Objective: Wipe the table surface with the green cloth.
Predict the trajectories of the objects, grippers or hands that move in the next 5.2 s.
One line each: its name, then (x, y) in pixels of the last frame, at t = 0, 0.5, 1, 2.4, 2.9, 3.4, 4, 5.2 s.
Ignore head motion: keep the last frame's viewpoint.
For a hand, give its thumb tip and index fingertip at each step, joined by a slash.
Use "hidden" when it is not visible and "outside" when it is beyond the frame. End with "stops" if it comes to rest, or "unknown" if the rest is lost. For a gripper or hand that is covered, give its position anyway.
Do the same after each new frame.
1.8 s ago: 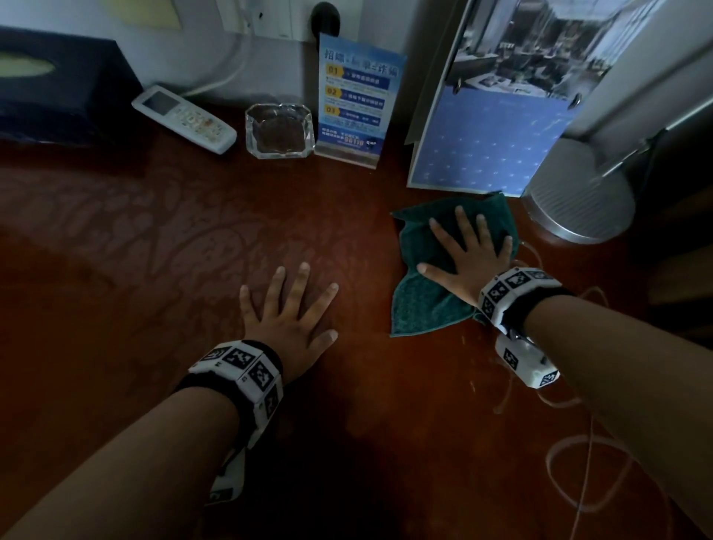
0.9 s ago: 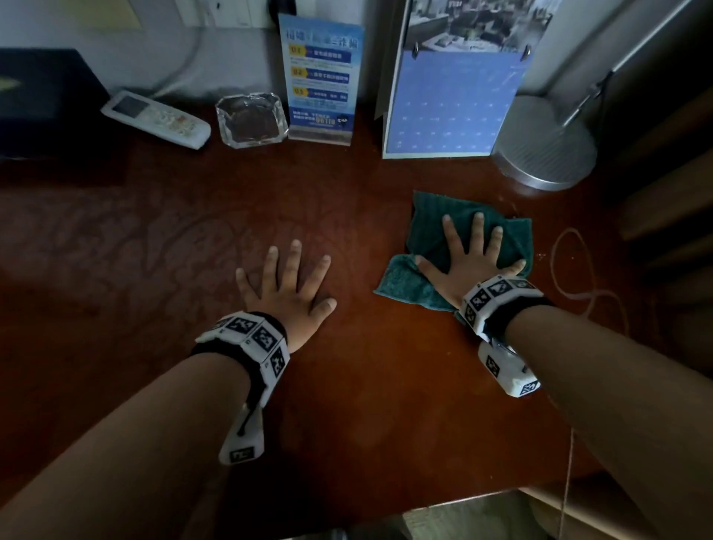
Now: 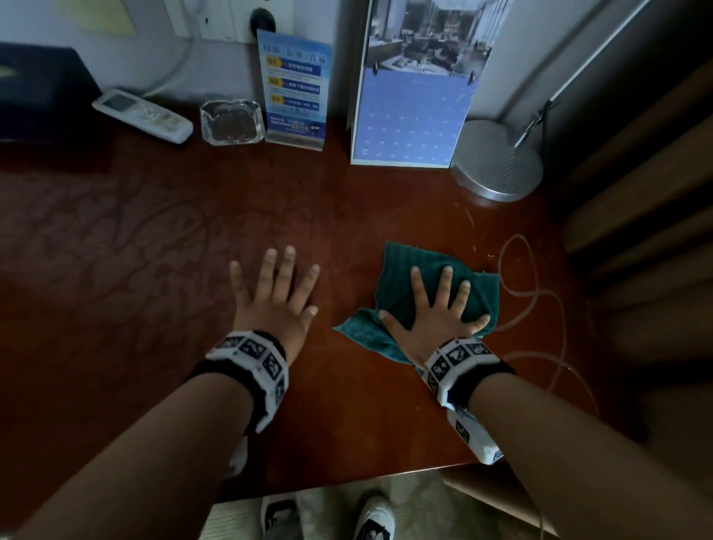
green cloth: (423, 303) (432, 359) (431, 398) (504, 387) (508, 355) (493, 306) (476, 254) (509, 251)
left hand: (314, 300)/(312, 260) (343, 328)/(334, 292) (343, 328)/(333, 291) (361, 296)/(343, 265) (403, 277)/(382, 242) stops
right hand: (377, 309)/(415, 267) (382, 377)/(414, 318) (396, 387)/(417, 354) (480, 409)/(459, 363) (485, 378)/(459, 339) (469, 321)/(444, 289) (451, 264)/(436, 233) (482, 243)/(487, 218)

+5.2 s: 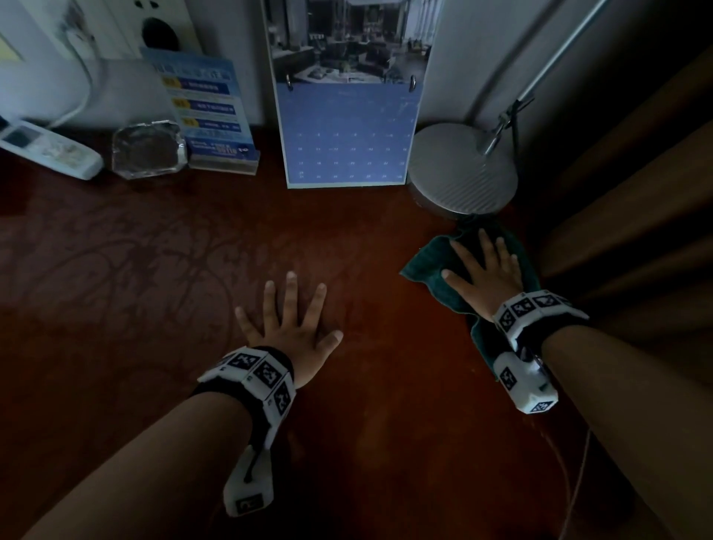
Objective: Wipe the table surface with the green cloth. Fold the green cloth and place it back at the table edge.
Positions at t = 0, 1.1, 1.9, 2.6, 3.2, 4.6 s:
green cloth: (477, 281) (522, 359) (542, 445) (551, 485) (520, 512) hidden
left hand: (342, 329)/(320, 284) (346, 329)/(322, 283) (487, 521)/(483, 508) (513, 486)/(512, 432) (476, 523)/(493, 499) unknown
right hand: (444, 272)/(453, 240) (486, 352)/(506, 316) (507, 450)/(541, 409) (534, 515)/(545, 471) (594, 528)/(595, 500) unknown

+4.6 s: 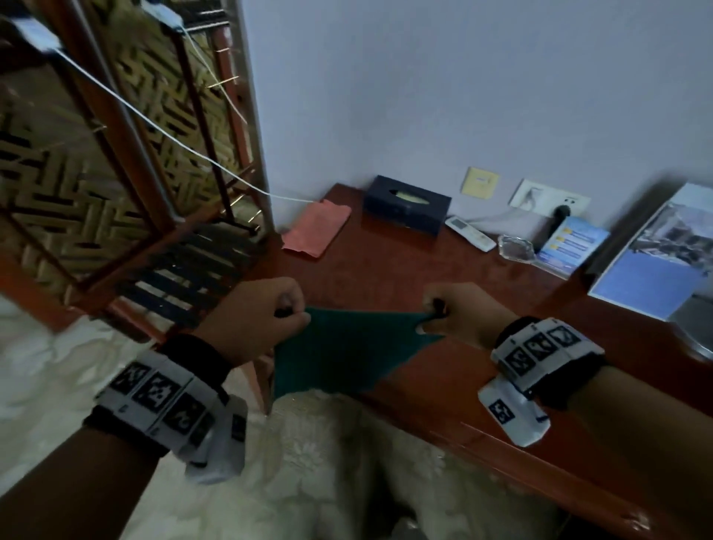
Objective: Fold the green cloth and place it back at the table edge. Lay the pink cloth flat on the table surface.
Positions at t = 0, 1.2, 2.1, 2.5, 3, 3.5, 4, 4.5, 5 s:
green cloth: (340, 347) (293, 281) (294, 306) (282, 298) stops
pink cloth: (316, 228) (316, 228) (316, 228) (317, 223) (325, 236) (335, 220) (377, 196) (391, 229) (383, 249)
left hand: (307, 316)/(298, 316) (279, 286)/(286, 290) (267, 304)/(285, 286) (274, 256)/(281, 248) (305, 241)/(297, 232) (309, 208)/(314, 207) (357, 163)/(367, 165) (354, 227)/(360, 229) (339, 235)/(343, 226)
right hand: (419, 330)/(435, 314) (340, 241)/(342, 245) (306, 280)/(303, 267) (320, 235)/(318, 228) (327, 223)/(303, 213) (362, 208)/(362, 208) (440, 188)/(437, 186) (436, 262)/(432, 254) (406, 255)/(402, 250)

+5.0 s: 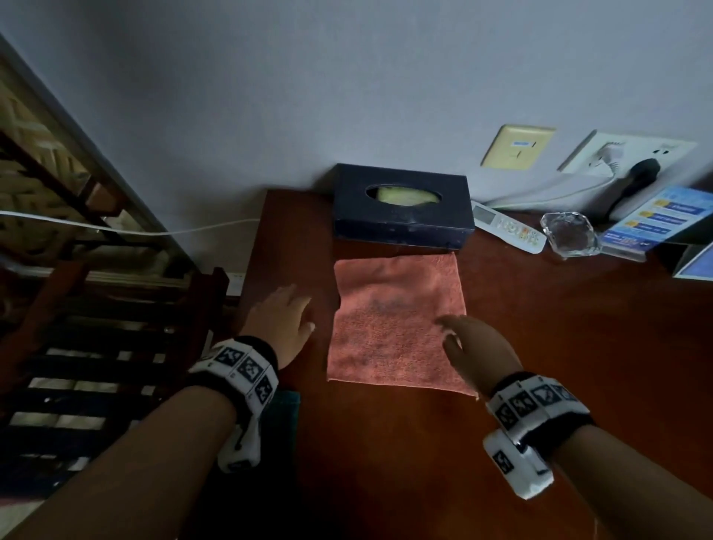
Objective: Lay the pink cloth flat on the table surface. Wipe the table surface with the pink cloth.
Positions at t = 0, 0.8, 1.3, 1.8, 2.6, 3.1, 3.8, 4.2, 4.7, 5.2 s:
pink cloth: (399, 323) (378, 304) (394, 302) (383, 311) (394, 371) (383, 314) (391, 392) (389, 391) (343, 340) (343, 334)
left hand: (313, 320)/(311, 291) (323, 335)/(316, 297) (326, 334)/(316, 296) (317, 338)/(317, 297) (325, 334)/(316, 296) (322, 331)/(317, 296) (327, 335)/(332, 297) (378, 398)/(378, 347) (333, 348)/(320, 299) (341, 335)/(315, 291)
right hand: (445, 332)/(430, 317) (343, 306)/(340, 271) (345, 309)/(360, 269) (339, 322)/(350, 279) (341, 402)/(353, 338) (330, 330)/(341, 279) (335, 420)/(345, 356) (372, 408)/(398, 354) (334, 362)/(341, 309) (340, 349)/(339, 305)

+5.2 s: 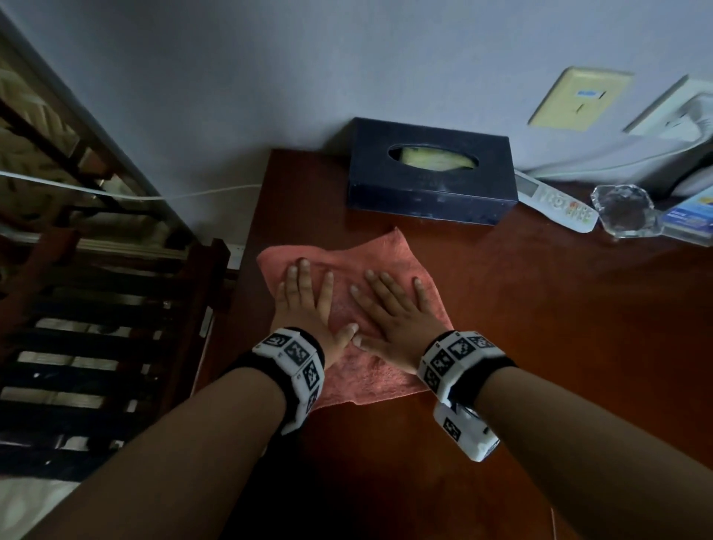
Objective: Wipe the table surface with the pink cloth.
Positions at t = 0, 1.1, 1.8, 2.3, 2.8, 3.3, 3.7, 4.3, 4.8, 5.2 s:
pink cloth: (356, 321) (424, 312) (408, 353) (395, 403) (406, 469) (405, 411) outside outside outside (519, 539)
left hand: (354, 322)/(325, 269) (330, 334)/(331, 282) (331, 331)/(329, 279) (323, 327)/(334, 277) (335, 333)/(334, 275) (333, 327)/(332, 275) (378, 400)/(381, 349) (378, 396)/(379, 349) (380, 397)/(380, 349) (384, 389)/(380, 345)
right hand: (353, 338)/(353, 286) (362, 325)/(379, 270) (345, 362)/(364, 302) (322, 431)/(344, 356) (337, 485)/(354, 404) (331, 433)/(356, 361) outside/(348, 506) outside/(464, 470) outside/(354, 500) (458, 532)/(480, 456)

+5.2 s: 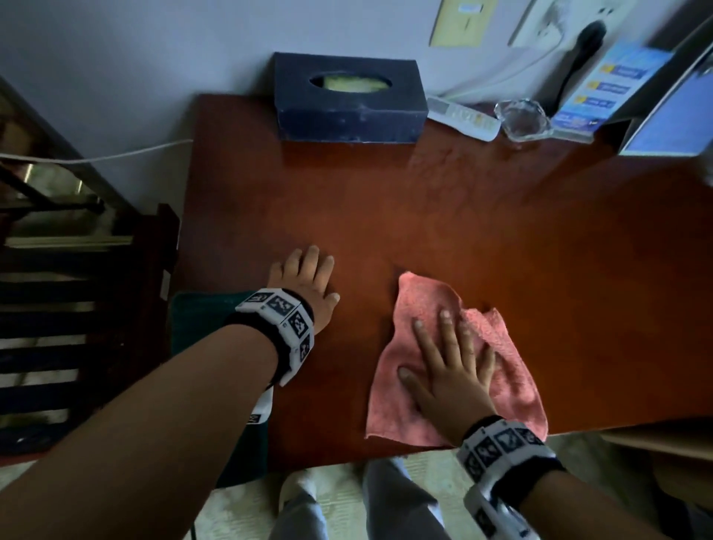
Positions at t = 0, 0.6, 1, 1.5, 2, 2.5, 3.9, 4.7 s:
pink cloth: (451, 365) (413, 255) (425, 198) (420, 234) (459, 186) (428, 212) (450, 229) (470, 309)
left hand: (334, 285)/(326, 252) (348, 226)/(338, 192) (349, 227)/(337, 196) (351, 226)/(337, 195) (351, 226)/(337, 195) (350, 227)/(337, 196) (351, 227)/(338, 196) (356, 225)/(342, 192)
right hand: (403, 369)/(418, 318) (367, 256)/(373, 219) (376, 193)/(388, 160) (374, 246)/(377, 208) (417, 173)/(432, 145) (380, 225)/(384, 187) (401, 222)/(416, 183) (414, 339)/(419, 282)

